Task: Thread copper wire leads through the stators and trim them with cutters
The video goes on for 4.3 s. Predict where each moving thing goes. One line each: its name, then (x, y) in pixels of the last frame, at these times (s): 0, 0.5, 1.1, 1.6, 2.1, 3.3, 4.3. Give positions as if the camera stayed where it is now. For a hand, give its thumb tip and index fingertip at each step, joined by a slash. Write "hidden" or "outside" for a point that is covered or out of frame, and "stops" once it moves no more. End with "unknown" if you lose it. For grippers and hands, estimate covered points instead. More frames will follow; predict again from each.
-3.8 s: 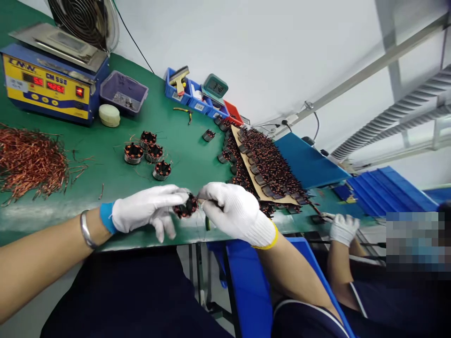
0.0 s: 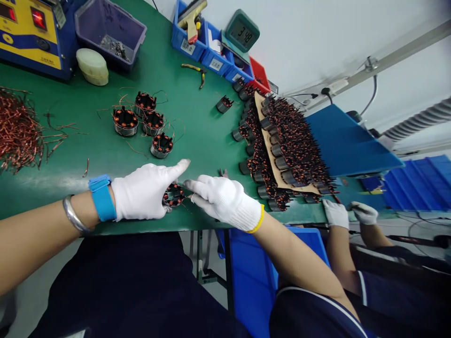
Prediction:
copper-wound stator: (173, 196) (180, 186) (186, 172) (183, 180) (185, 182) (174, 190) (174, 190)
left hand: (169, 203)/(187, 160) (185, 195)/(180, 150) (183, 208)/(186, 180) (184, 159)/(184, 181) (176, 164)/(147, 180) (178, 198)/(181, 180) (178, 190)/(174, 176)
right hand: (193, 195)/(185, 184) (196, 189)/(190, 185) (204, 180)/(197, 180) (208, 179)/(199, 177) (206, 177)/(198, 173) (195, 190)/(191, 190) (227, 194)/(223, 194)

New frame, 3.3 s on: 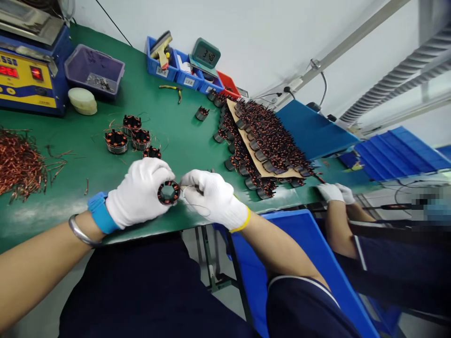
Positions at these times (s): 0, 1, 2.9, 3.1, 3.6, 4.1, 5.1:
copper-wound stator: (168, 193) (170, 193) (173, 193) (173, 192) (158, 189) (159, 185) (164, 186)
green-handled cutters: (216, 179) (216, 179) (216, 179) (216, 179) (217, 187) (218, 186) (198, 202)
left hand: (172, 200)/(173, 184) (172, 193)/(167, 182) (180, 204)/(179, 160) (176, 200)/(175, 167) (166, 196)/(166, 168) (166, 185)/(160, 181) (170, 185)/(169, 186)
right hand: (186, 190)/(182, 191) (215, 191)/(212, 191) (169, 204)/(168, 190) (179, 200)/(173, 183) (210, 191)/(211, 178) (225, 204)/(223, 179) (203, 214)/(191, 207)

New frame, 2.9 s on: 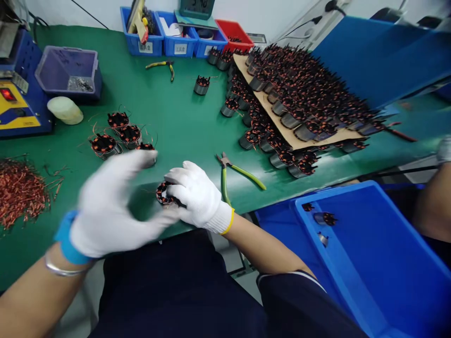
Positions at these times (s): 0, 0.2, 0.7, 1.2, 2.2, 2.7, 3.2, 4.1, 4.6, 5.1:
copper-wound stator: (167, 194) (166, 194) (147, 195) (151, 188) (155, 189) (154, 189) (154, 190) (139, 199) (143, 193) (143, 193)
green-handled cutters: (229, 169) (229, 169) (225, 175) (228, 173) (193, 202) (191, 202) (188, 199) (202, 186) (181, 216) (174, 215)
left hand: (174, 208)/(162, 156) (176, 200)/(168, 163) (161, 199)/(156, 167) (161, 185)/(155, 181) (163, 186)/(165, 186) (163, 185)/(164, 185) (162, 187)/(164, 186) (145, 200)/(148, 195) (153, 189)/(153, 192) (154, 193)/(152, 187)
right hand: (165, 207)/(165, 190) (177, 201)/(167, 182) (215, 182)/(216, 166) (239, 194)/(233, 164) (201, 218)/(189, 209) (198, 220)/(183, 202) (193, 217)/(187, 206) (205, 200)/(191, 181) (183, 239)/(171, 220) (171, 235)/(172, 224)

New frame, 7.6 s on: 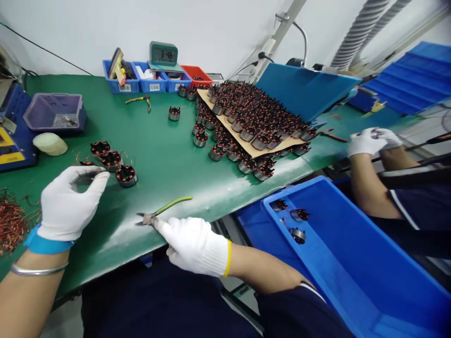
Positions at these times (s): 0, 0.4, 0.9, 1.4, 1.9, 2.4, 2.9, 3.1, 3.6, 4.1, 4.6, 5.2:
copper-wound stator: (126, 176) (126, 176) (126, 176) (122, 177) (142, 200) (144, 200) (155, 200) (150, 204) (151, 211) (149, 210) (148, 209) (151, 210)
green-handled cutters: (156, 219) (245, 181) (221, 170) (209, 172) stops
left hand: (107, 174)/(101, 170) (208, 211)/(202, 181) (185, 212)/(163, 182) (130, 198)/(109, 178) (150, 208)/(107, 159) (150, 206)/(123, 161) (159, 212)/(127, 166) (146, 205)/(128, 167) (159, 216)/(136, 213) (150, 215)/(150, 196) (154, 212)/(154, 200) (158, 209)/(159, 207)
right hand: (174, 245)/(153, 216) (238, 201)/(242, 178) (216, 188)/(222, 171) (208, 186)/(212, 171) (162, 214)/(174, 170) (154, 251)/(128, 224) (168, 193)/(163, 185) (173, 242)/(161, 210) (162, 204)/(171, 214) (161, 205)/(166, 205) (160, 207)/(164, 203) (168, 204)/(167, 210)

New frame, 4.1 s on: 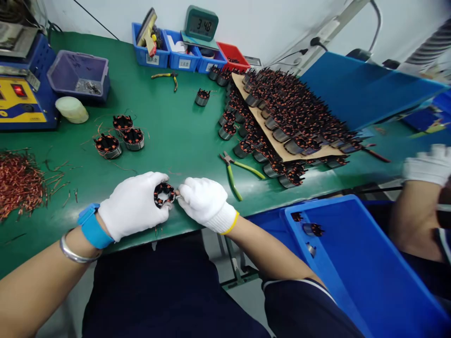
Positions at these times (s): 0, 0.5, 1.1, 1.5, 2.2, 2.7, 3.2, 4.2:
left hand: (166, 202)/(167, 181) (172, 200)/(171, 187) (175, 197)/(176, 195) (175, 197)/(176, 196) (172, 207)/(173, 199) (171, 207)/(171, 197) (172, 206)/(172, 197) (174, 196)/(174, 201)
right hand: (178, 193)/(182, 194) (177, 194)/(180, 191) (187, 194)/(185, 199) (191, 205)/(179, 202) (188, 209)/(180, 198) (168, 199)/(176, 209) (177, 196)/(179, 207) (179, 194)/(181, 205)

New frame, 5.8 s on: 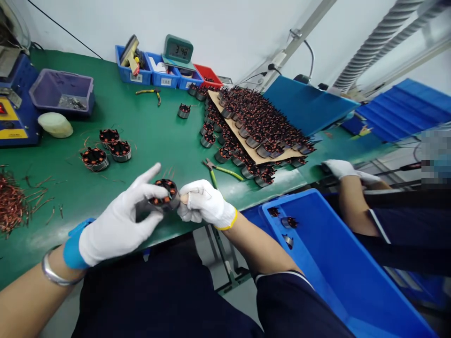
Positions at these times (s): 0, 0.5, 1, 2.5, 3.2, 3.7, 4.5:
copper-wound stator: (164, 195) (163, 205) (163, 205) (156, 207) (163, 218) (161, 210) (152, 207)
left hand: (165, 214)/(165, 194) (158, 185)/(168, 209) (141, 191)/(144, 202) (161, 228)/(150, 164) (148, 204)/(127, 153) (167, 214)/(161, 174) (162, 216)/(146, 163)
right hand: (178, 201)/(180, 209) (177, 204)/(181, 215) (176, 204)/(182, 213) (166, 224)/(171, 219) (162, 189)/(151, 178) (182, 185)/(175, 172) (184, 186)/(176, 164)

